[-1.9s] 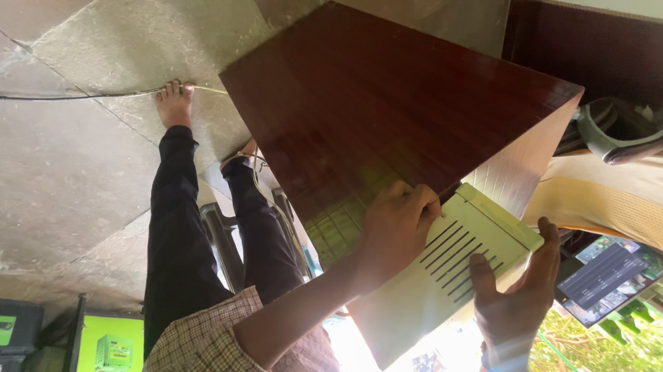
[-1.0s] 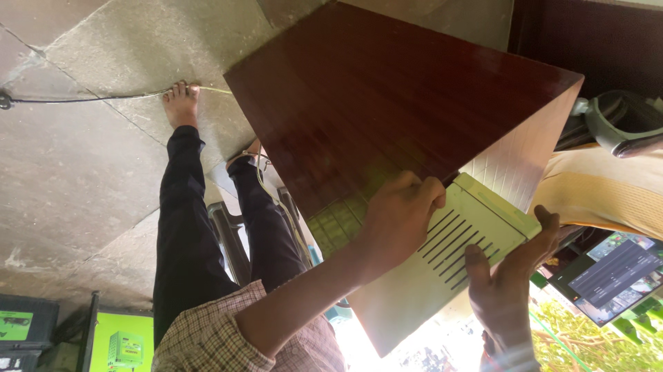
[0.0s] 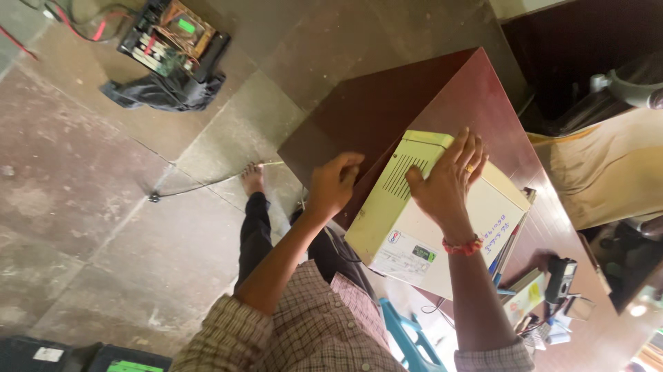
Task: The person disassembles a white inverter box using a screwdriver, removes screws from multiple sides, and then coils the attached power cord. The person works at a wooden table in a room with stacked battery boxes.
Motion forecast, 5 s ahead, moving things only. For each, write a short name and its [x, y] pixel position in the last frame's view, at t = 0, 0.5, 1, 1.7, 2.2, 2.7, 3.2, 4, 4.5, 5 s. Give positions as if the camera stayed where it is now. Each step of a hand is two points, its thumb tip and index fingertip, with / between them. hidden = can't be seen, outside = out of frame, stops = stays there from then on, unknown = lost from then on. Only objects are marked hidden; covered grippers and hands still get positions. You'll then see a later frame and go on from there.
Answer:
left hand: [354, 167]/[359, 156] [339, 222]/[344, 213] [339, 229]/[342, 217] [344, 219]/[346, 213] [354, 222]/[355, 213] [354, 226]/[354, 216] [359, 218]/[352, 217] [350, 221]/[361, 205] [279, 213]/[279, 202] [471, 332]/[478, 321]
right hand: [414, 171]/[469, 131] [412, 171]/[468, 131] [410, 164]/[468, 129] [415, 166]/[469, 129] [422, 173]/[469, 130] [422, 173]/[469, 133] [414, 168]/[471, 130] [410, 161]/[473, 124] [498, 253]/[504, 239] [488, 248]/[490, 243]

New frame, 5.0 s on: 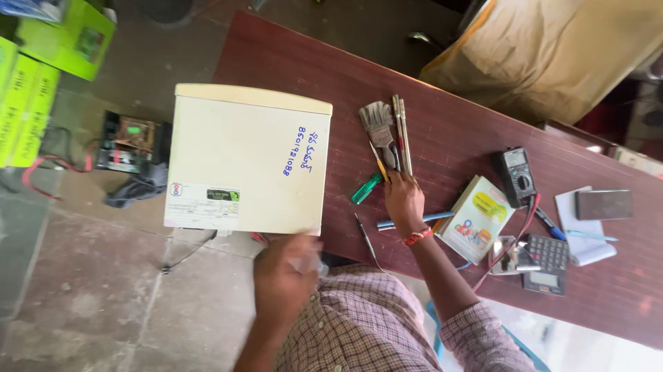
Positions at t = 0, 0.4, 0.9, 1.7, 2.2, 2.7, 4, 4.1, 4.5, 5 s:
green screwdriver handle: [366, 189] [374, 179] [366, 212] [368, 235] [370, 247] [391, 234] [399, 204] stops
yellow screwdriver shaft: [379, 163] [425, 179] [423, 206] [405, 232] [393, 244] [406, 206] [360, 204] stops
left hand: [309, 259]/[306, 243] [376, 193]/[372, 178] [375, 216]/[376, 203] [368, 243]/[378, 226] [370, 249]/[376, 239] [403, 236]/[403, 224] [330, 208]/[329, 198] stops
right hand: [388, 179]/[390, 173] [417, 197]/[422, 191] [448, 218]/[441, 196] [425, 241]/[416, 225] [410, 243]/[400, 235] [404, 234]/[408, 213] [395, 210]/[392, 196] [394, 209]/[391, 196] [400, 206]/[394, 193] [402, 202]/[400, 194]

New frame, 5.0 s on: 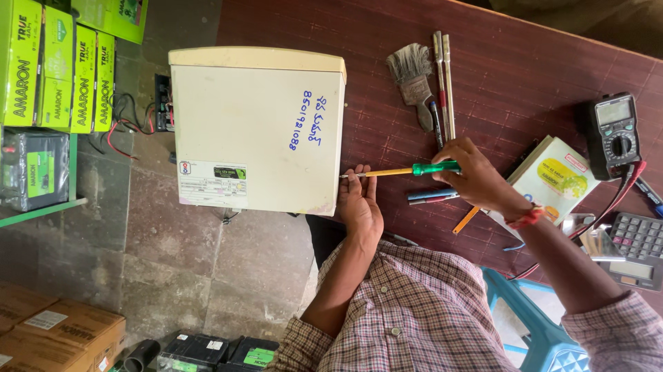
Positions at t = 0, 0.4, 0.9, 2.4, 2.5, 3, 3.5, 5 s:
green screwdriver handle: [436, 167] [433, 171] [435, 173] [433, 178] [434, 178] [420, 184] [420, 181] [428, 176]
left hand: [351, 175]/[352, 169] [364, 175]/[365, 166] [367, 171]/[370, 173] [387, 170]/[387, 175] [396, 194]/[386, 188] [339, 180]/[315, 155] [339, 181]/[314, 157] unknown
right hand: [436, 172]/[434, 162] [450, 161]/[445, 160] [458, 167]/[451, 164] [437, 186]/[435, 170] [433, 186]/[429, 168] [425, 186]/[419, 173] [423, 187]/[423, 174] [434, 180]/[431, 167]

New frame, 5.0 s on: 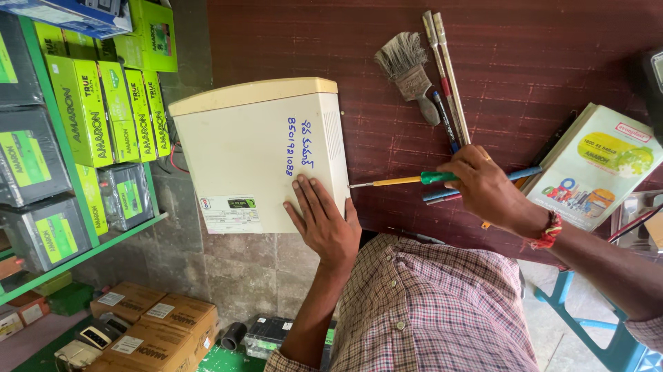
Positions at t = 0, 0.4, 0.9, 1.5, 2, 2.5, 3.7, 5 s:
green screwdriver handle: [441, 177] [441, 178] [440, 175] [440, 176] [440, 183] [438, 178] [202, 190] [179, 184]
yellow screwdriver shaft: [388, 182] [389, 183] [390, 182] [389, 182] [390, 186] [388, 182] [234, 243] [215, 186]
right hand: [448, 181]/[443, 167] [446, 185]/[443, 171] [450, 179]/[444, 165] [444, 184]/[444, 167] [442, 185]/[442, 167] [453, 167]/[450, 163] [197, 192]/[171, 148] [174, 188]/[167, 179]

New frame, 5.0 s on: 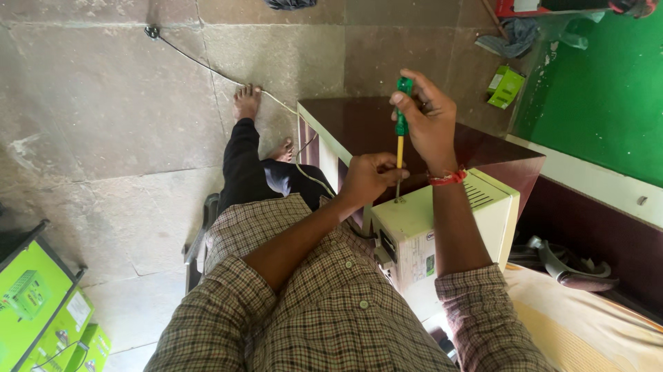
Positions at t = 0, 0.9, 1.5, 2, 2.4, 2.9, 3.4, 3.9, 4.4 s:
green screwdriver handle: [403, 105] [408, 107] [410, 109] [410, 108] [398, 112] [409, 108] [412, 110] [395, 115] [390, 117]
left hand: [405, 174]/[404, 168] [407, 175]/[405, 170] [409, 176]/[404, 173] [411, 175]/[407, 161] [405, 168]/[404, 157] [409, 168]/[404, 159] [405, 168]/[403, 148] [401, 103]/[397, 91] [400, 90]/[409, 85]
right hand: [396, 94]/[402, 70] [404, 93]/[408, 71] [416, 89]/[411, 75] [395, 99]/[404, 77] [407, 104]/[394, 83] [394, 119]/[392, 111] [402, 149]/[398, 139] [391, 162]/[381, 155] [390, 168]/[379, 157]

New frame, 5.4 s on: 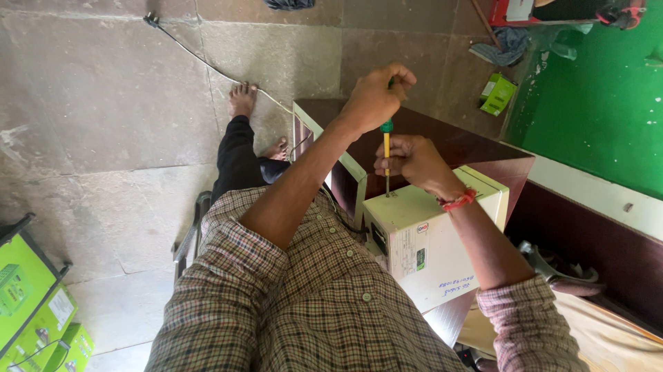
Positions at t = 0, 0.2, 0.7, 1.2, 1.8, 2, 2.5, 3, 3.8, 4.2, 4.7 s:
green screwdriver handle: [387, 120] [385, 121] [446, 73] [449, 76] [446, 80] [446, 80] [450, 79] [452, 77] stops
yellow screwdriver shaft: [386, 157] [385, 157] [442, 128] [450, 131] stops
left hand: [399, 86]/[411, 80] [393, 86]/[400, 85] [458, 61]/[455, 16] [455, 67]/[452, 41] [452, 70]/[447, 46] [452, 70]/[446, 46] [460, 64]/[452, 43] [461, 69]/[456, 50] [465, 68]/[458, 46] stops
right hand: [381, 163]/[376, 154] [380, 165]/[386, 162] [438, 133]/[434, 125] [444, 136]/[444, 130] [443, 137]/[442, 132] [442, 137]/[442, 132] [442, 138]/[445, 135] [445, 133]/[442, 131] [447, 135]/[443, 132] [449, 131]/[442, 129] [447, 134]/[445, 136]

